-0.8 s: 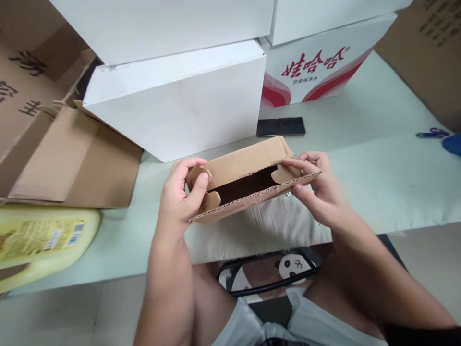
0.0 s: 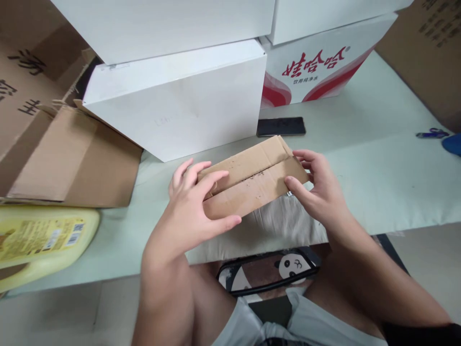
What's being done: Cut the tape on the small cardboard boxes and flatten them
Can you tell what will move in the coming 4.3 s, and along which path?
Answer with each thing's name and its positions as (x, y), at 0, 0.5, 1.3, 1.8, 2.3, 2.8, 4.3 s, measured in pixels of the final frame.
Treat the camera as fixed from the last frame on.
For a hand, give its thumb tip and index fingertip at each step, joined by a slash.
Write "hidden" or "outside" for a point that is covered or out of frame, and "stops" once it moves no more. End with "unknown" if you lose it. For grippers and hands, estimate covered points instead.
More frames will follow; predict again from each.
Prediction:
small brown cardboard box: (249, 180) (249, 179) (265, 171) (264, 183) (261, 181) (262, 182) (254, 194)
left hand: (238, 216)/(225, 177) (230, 217)/(229, 177) (233, 210)/(240, 207) (232, 208)/(230, 219) (232, 201)/(226, 218) (235, 182)/(226, 165) (244, 199)/(235, 162)
right hand: (284, 178)/(288, 156) (285, 177)/(287, 151) (309, 179)/(299, 141) (292, 184)/(282, 156) (283, 186)/(273, 168) (279, 192)/(267, 169) (289, 183)/(289, 183)

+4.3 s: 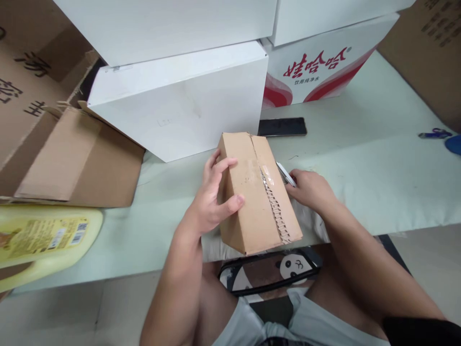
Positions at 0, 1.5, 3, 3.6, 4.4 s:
small brown cardboard box: (256, 194) (261, 196) (261, 200) stops
white utility knife: (292, 181) (316, 185) (318, 199) (330, 200) (333, 196)
left hand: (246, 199)/(237, 162) (254, 202)/(245, 165) stops
right hand: (290, 184)/(290, 183) (308, 178)/(298, 177) (303, 194)/(301, 193) (311, 193)/(308, 194) (316, 186)/(313, 190)

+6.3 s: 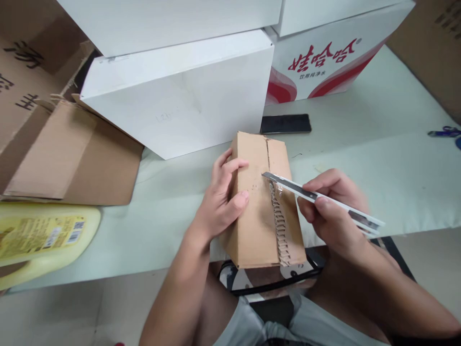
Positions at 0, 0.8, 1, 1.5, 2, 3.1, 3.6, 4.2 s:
white utility knife: (323, 201) (320, 202) (325, 203) (327, 203) (329, 205) (329, 206) (326, 205) (312, 204)

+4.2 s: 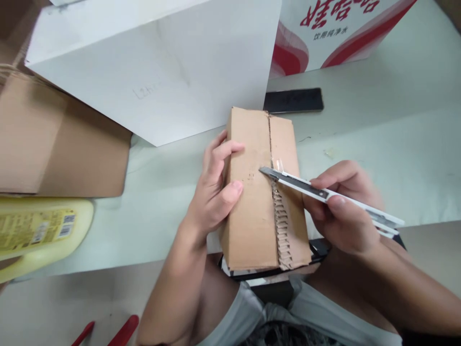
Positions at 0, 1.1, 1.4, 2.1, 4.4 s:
white utility knife: (331, 199) (336, 199) (336, 198) (347, 194) hidden
right hand: (327, 197)/(316, 194) (331, 196)/(319, 194) (334, 196)/(319, 194) (344, 190)/(331, 189) unknown

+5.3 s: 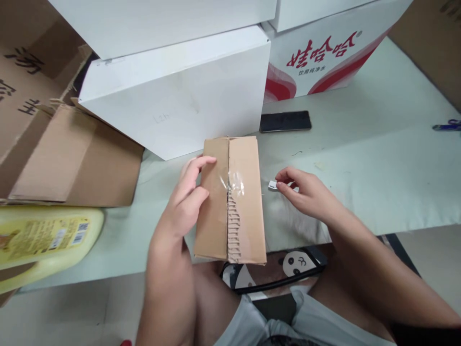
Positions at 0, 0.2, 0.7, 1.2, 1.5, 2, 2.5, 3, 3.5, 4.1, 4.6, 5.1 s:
left hand: (210, 187)/(217, 161) (213, 185)/(209, 161) (247, 204)/(209, 161) (243, 196)/(213, 162) (246, 196)/(220, 161) (254, 203)/(226, 161) (252, 209)/(232, 165) (249, 202)/(232, 165) stops
right hand: (276, 183)/(276, 185) (275, 184)/(276, 186) (273, 186)/(273, 188) (272, 190)/(271, 190) (265, 199)/(263, 199) (263, 207)/(256, 203) (263, 207)/(260, 207) (263, 207)/(260, 206) (263, 207)/(258, 205) (263, 207)/(258, 204) (262, 207)/(256, 201) (262, 208)/(258, 204)

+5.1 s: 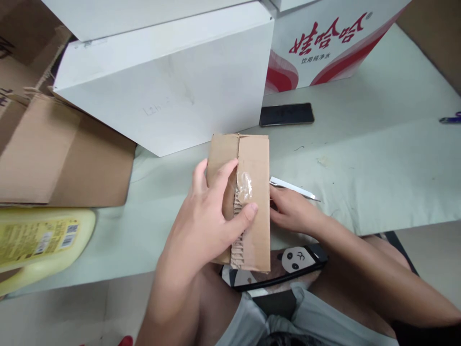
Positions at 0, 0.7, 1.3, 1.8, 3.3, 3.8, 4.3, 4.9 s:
small brown cardboard box: (238, 203) (238, 203) (238, 203) (220, 203) (247, 174) (237, 162) (242, 182) (251, 184)
white utility knife: (295, 189) (295, 189) (295, 189) (295, 189) hidden hidden hidden (356, 158)
left hand: (251, 202)/(233, 163) (252, 201)/(233, 162) (251, 201)/(232, 162) (221, 209)/(195, 164) unknown
right hand: (263, 206)/(259, 203) (262, 206)/(258, 203) (263, 206)/(259, 202) (263, 208)/(258, 204) (292, 178)/(271, 147) (294, 166)/(266, 157) unknown

